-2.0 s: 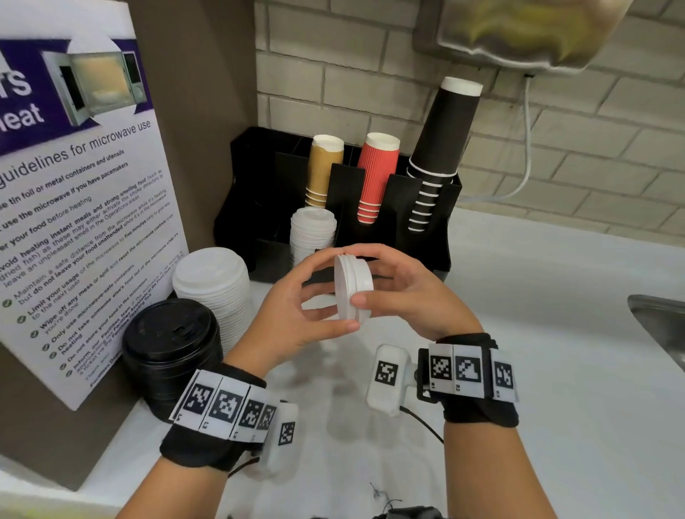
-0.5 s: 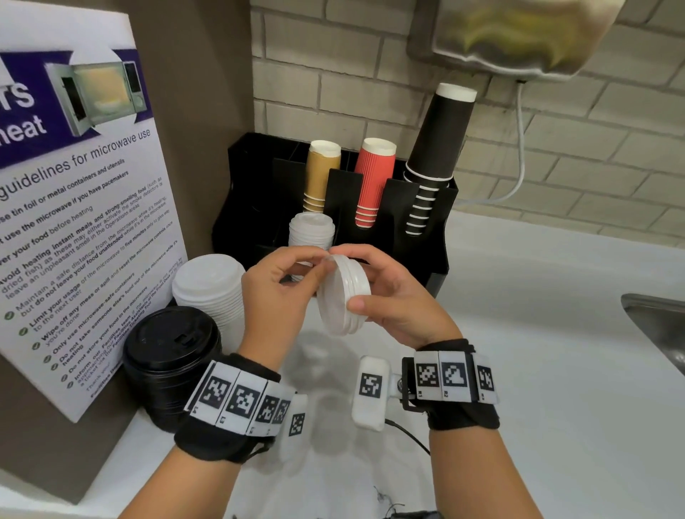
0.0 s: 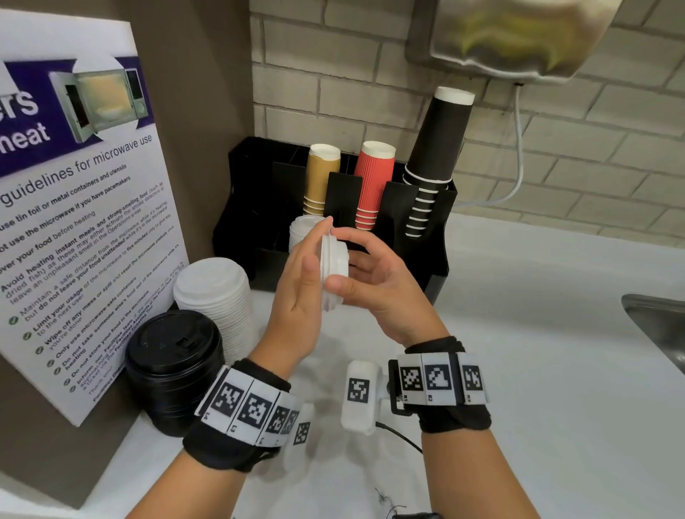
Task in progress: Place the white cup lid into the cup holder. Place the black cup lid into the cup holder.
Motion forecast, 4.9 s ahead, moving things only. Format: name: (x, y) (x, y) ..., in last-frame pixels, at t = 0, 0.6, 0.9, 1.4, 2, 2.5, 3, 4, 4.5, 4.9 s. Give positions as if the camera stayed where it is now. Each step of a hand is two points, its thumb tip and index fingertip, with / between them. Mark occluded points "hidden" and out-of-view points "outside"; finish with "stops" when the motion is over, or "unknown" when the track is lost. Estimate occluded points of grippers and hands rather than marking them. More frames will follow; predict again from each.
small bunch of white cup lids: (333, 272) (328, 266) (329, 226) (306, 211) (300, 224) (308, 222) stops
large stack of black cup lids: (173, 368) (173, 368) (173, 368) (173, 368) (173, 368) (182, 382) (190, 397) (304, 312) (299, 299) (299, 304)
left hand: (314, 253)/(330, 218) (352, 280)/(331, 221) (319, 242)/(293, 197) (250, 237)/(273, 228) (260, 239)/(283, 233) (270, 287)/(256, 272) (212, 388)/(182, 338) (304, 315)/(325, 267) (280, 238)/(289, 218) (273, 245)/(280, 225)
right hand: (327, 281)/(330, 234) (318, 284)/(323, 239) (318, 237)/(330, 204) (304, 226)/(298, 199) (317, 238)/(310, 213) (299, 242)/(294, 198) (232, 422)/(219, 372) (306, 343)/(313, 295) (305, 308)/(296, 247) (300, 310)/(277, 257)

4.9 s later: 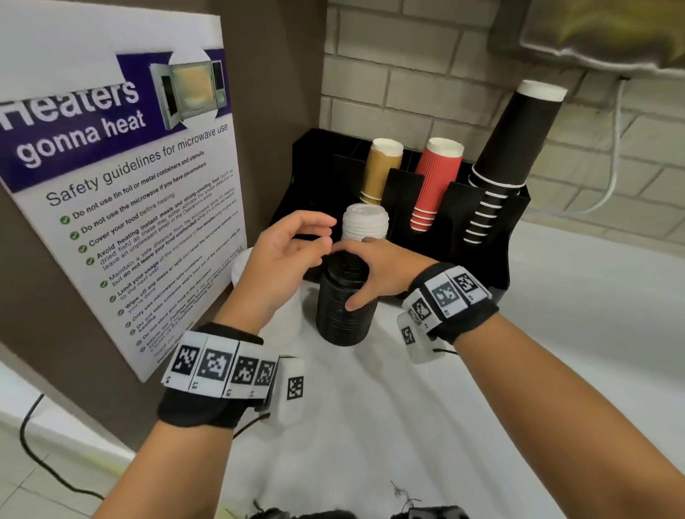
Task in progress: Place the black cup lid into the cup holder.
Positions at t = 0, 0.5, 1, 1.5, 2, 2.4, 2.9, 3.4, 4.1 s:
small bunch of black cup lids: (346, 269) (371, 235) (390, 239) (421, 235) (410, 266) (403, 287) hidden hidden hidden
left hand: (328, 239)/(337, 220) (389, 279)/(357, 186) (408, 284)/(377, 191) (348, 230)/(340, 195) (339, 244)/(337, 214) (333, 245)/(331, 219) (339, 247)/(338, 220) (344, 244)/(344, 219) (324, 241)/(327, 221)
right hand: (346, 306)/(329, 250) (370, 253)/(358, 197) (385, 261)/(381, 201) (411, 261)/(427, 222) (398, 294)/(403, 261) (408, 270)/(408, 275) (407, 294)/(406, 278) (401, 294)/(406, 276) (331, 310)/(325, 253)

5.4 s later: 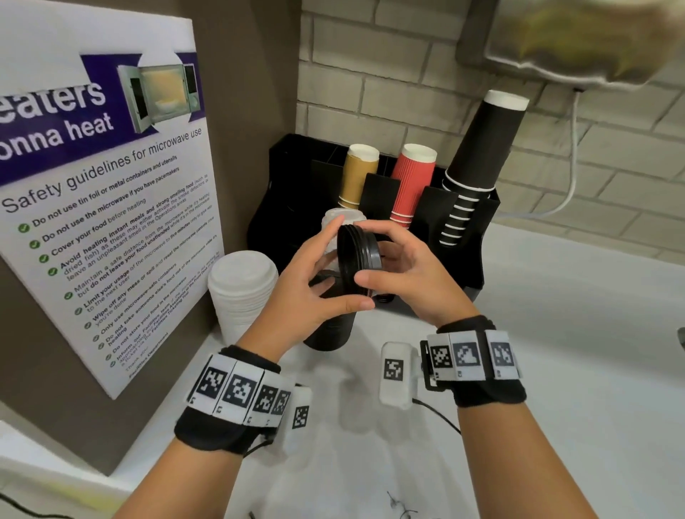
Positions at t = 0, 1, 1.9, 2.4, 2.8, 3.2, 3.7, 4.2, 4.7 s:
small bunch of black cup lids: (359, 260) (379, 282) (383, 276) (386, 272) hidden hidden hidden hidden hidden
small bunch of black cup lids: hidden hidden hidden (324, 283) (337, 266) (352, 272) (351, 270) (361, 253) (385, 259)
left hand: (371, 302)/(344, 215) (317, 261)/(318, 238) (305, 262)/(309, 241) (305, 265)/(306, 242) (349, 301)/(328, 224) (362, 307)/(346, 237) (368, 311)/(345, 230) (368, 290)/(338, 210) (314, 262)/(314, 238)
right hand: (353, 278)/(355, 226) (377, 297)/(374, 269) (331, 271)/(329, 248) (315, 312)/(310, 259) (337, 277)/(332, 230) (356, 281)/(356, 236) (354, 283)/(352, 233) (357, 268)/(362, 217) (386, 284)/(383, 243)

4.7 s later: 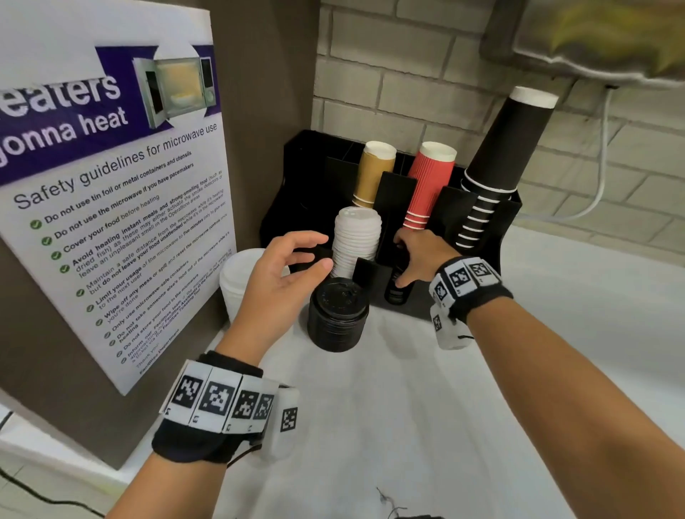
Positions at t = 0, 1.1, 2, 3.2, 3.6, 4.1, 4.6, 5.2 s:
small bunch of black cup lids: hidden hidden (355, 265) (388, 290) (384, 292) (392, 259) (402, 251) hidden
left hand: (327, 263)/(328, 239) (325, 264)/(328, 244) (377, 308)/(346, 228) (395, 338)/(386, 248) (390, 334)/(384, 240) (384, 315)/(358, 222) (323, 263)/(321, 234) (318, 264)/(318, 240)
right hand: (399, 286)/(397, 244) (358, 265)/(356, 251) (344, 286)/(347, 230) (382, 308)/(380, 249) (384, 304)/(377, 247) (381, 276)/(390, 222) (402, 276)/(400, 233) (392, 290)/(396, 265)

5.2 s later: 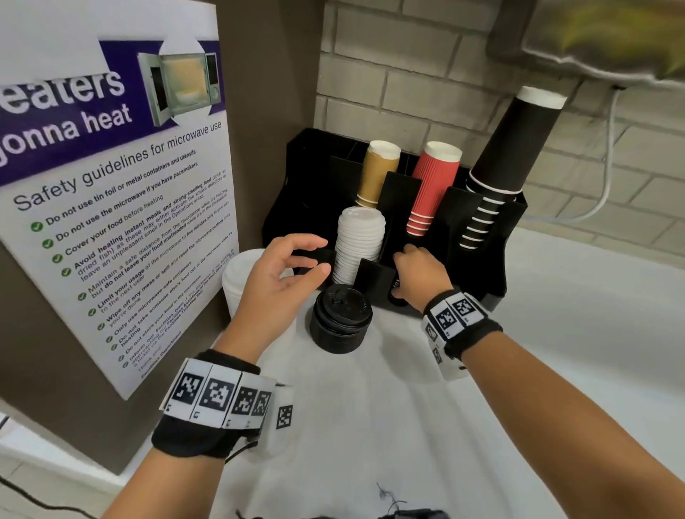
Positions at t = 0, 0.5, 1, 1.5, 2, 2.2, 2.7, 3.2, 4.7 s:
small bunch of black cup lids: hidden hidden (333, 305) (376, 284) (395, 293) (395, 291) (419, 243) (406, 246) (418, 255)
left hand: (323, 266)/(324, 242) (326, 269)/(328, 248) (319, 274)/(321, 254) (379, 320)/(362, 239) (402, 333)/(386, 244) (404, 331)/(384, 242) (377, 298)/(358, 228) (342, 277)/(340, 244) (329, 276)/(331, 253)
right hand: (396, 291)/(400, 266) (391, 261)/(382, 252) (326, 335)/(323, 283) (366, 298)/(363, 242) (393, 307)/(388, 253) (392, 306)/(388, 251) (404, 257)/(421, 213) (404, 271)/(398, 233) (325, 352)/(319, 291)

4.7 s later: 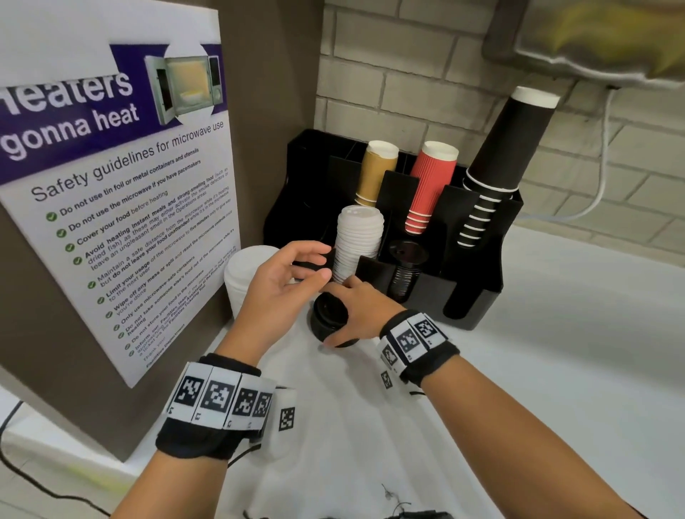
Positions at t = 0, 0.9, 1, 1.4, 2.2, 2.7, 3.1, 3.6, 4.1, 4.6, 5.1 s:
small bunch of black cup lids: (331, 310) (421, 292) (430, 296) (441, 287) (411, 233) (406, 247) stops
small bunch of black cup lids: hidden hidden hidden hidden hidden hidden hidden (328, 313) (359, 285) (374, 284) (370, 278)
left hand: (327, 270)/(329, 248) (392, 331)/(382, 246) (395, 333)/(386, 246) (404, 327)/(391, 238) (339, 270)/(340, 242) (339, 274)/(340, 250) (346, 280)/(348, 255) (328, 277)/(330, 254) (357, 305)/(342, 243) (384, 325)/(372, 247) (385, 322)/(363, 239)
right hand: (324, 346)/(319, 287) (384, 305)/(383, 250) (388, 306)/(386, 250) (386, 306)/(392, 247) (406, 263)/(400, 223) (403, 280)/(402, 239) (394, 287)/(403, 243) (326, 352)/(316, 290) (346, 305)/(348, 252) (371, 308)/(372, 249) (365, 305)/(375, 248)

